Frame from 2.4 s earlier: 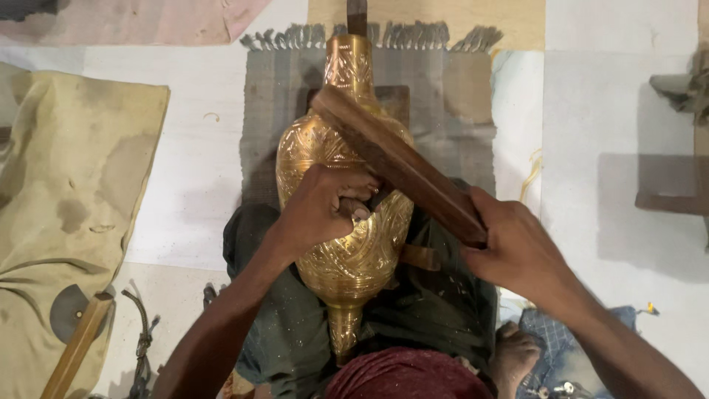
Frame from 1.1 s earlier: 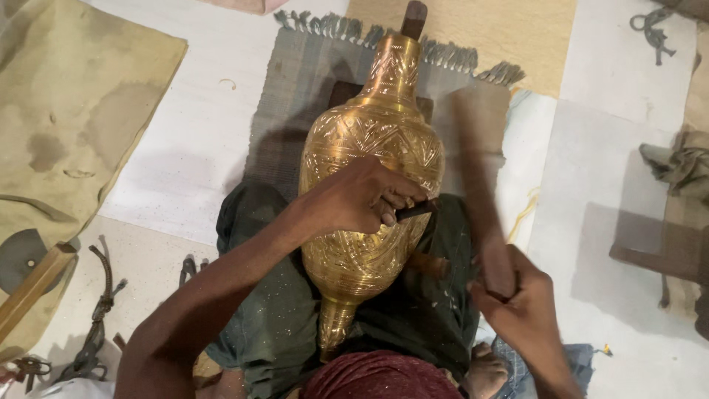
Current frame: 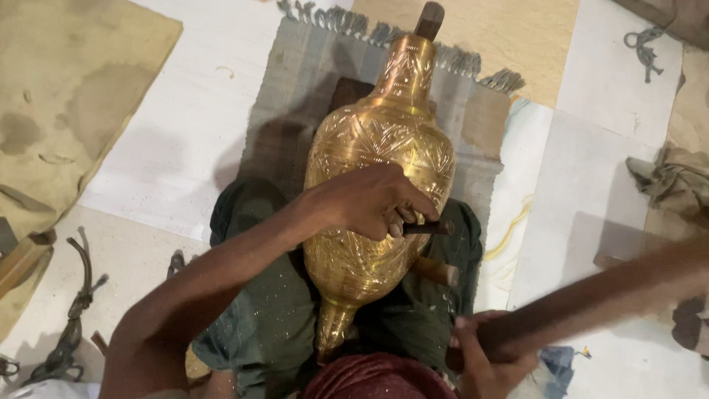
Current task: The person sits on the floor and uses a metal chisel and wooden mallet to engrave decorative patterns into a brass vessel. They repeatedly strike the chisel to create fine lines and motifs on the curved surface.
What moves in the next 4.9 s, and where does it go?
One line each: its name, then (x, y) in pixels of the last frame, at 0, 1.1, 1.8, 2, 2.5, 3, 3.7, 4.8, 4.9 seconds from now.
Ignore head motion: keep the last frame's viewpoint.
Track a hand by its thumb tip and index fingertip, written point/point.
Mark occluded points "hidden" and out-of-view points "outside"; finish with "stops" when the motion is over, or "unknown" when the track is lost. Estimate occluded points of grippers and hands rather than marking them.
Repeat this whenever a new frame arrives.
wooden mallet stick: (587, 301) (420, 198) (358, 212) (355, 207) (320, 212) (322, 206) (287, 211) (323, 199) (252, 172)
metal chisel: (423, 228) (345, 220) hidden hidden hidden hidden hidden hidden hidden
left hand: (381, 222)/(431, 220) (352, 229)/(346, 207) (341, 229)/(334, 209) (338, 228)/(332, 214) (334, 230)/(332, 229) (338, 229)/(330, 222) (335, 233)/(330, 229) (334, 233)/(331, 225) (334, 233)/(327, 223)
right hand: (466, 319)/(485, 310) (444, 302)/(457, 282) (469, 244)/(462, 203) (452, 229)/(433, 191) (423, 223)/(397, 195) (417, 208)/(403, 197) (394, 221)/(382, 197) (431, 226)/(423, 203) (411, 224)/(387, 181)

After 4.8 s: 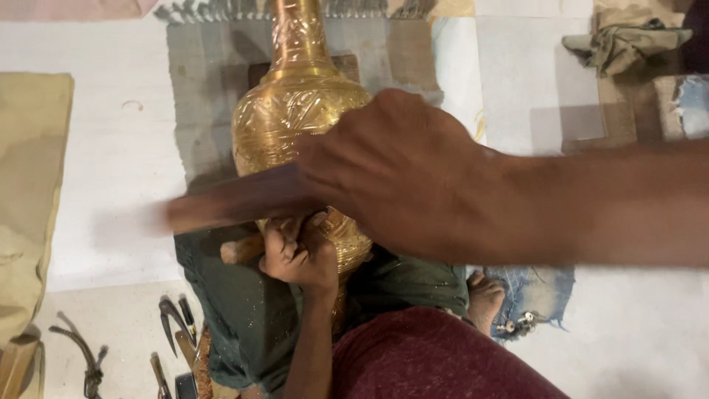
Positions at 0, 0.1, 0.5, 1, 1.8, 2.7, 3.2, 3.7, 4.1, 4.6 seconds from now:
wooden mallet stick: (266, 194) (174, 196) (273, 194) (285, 200) (280, 203) (283, 183) (461, 245) (442, 195) (434, 211) (410, 212)
metal chisel: hidden hidden hidden hidden hidden (276, 216) (320, 145) (339, 121) (383, 125) (385, 150)
left hand: (306, 222)/(298, 215) (307, 222)/(295, 214) (305, 222)/(297, 212) (311, 225)/(298, 208) (314, 224)/(301, 206) (293, 215)/(284, 206) (319, 170)/(320, 128) (322, 155)/(342, 100) (356, 153)/(386, 107) (359, 163)/(396, 143)
right hand: (380, 178)/(366, 159) (357, 184)/(317, 152) (383, 173)/(363, 158) (390, 185)/(379, 169) (405, 198)/(388, 175) (408, 214)/(391, 184) (441, 290)/(448, 285) (428, 259)/(433, 242) (407, 271)/(415, 258) (390, 274)/(397, 257)

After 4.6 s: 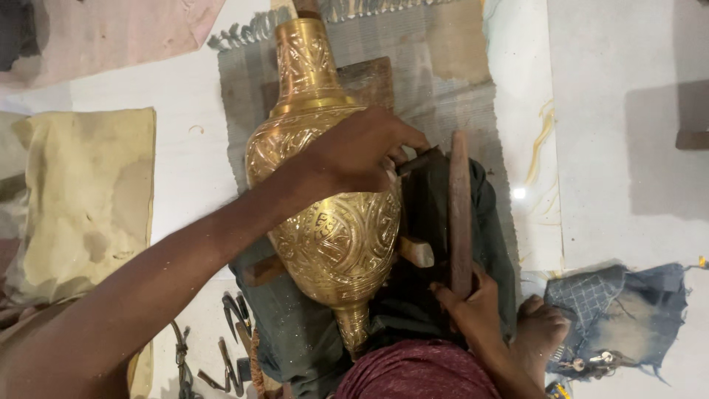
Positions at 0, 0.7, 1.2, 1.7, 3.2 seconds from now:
wooden mallet stick: (460, 219) (440, 238) (448, 232) (477, 235) (474, 243)
metal chisel: (418, 163) (433, 179) (408, 190) (408, 191) (401, 193)
left hand: (389, 177)/(430, 155) (402, 180)/(439, 169) (393, 185)/(413, 193) (393, 193)/(416, 195) (386, 187)/(398, 195)
right hand: (433, 286)/(444, 267) (421, 294)/(430, 273) (408, 298)/(417, 283) (414, 295)/(421, 288) (405, 302)/(414, 289)

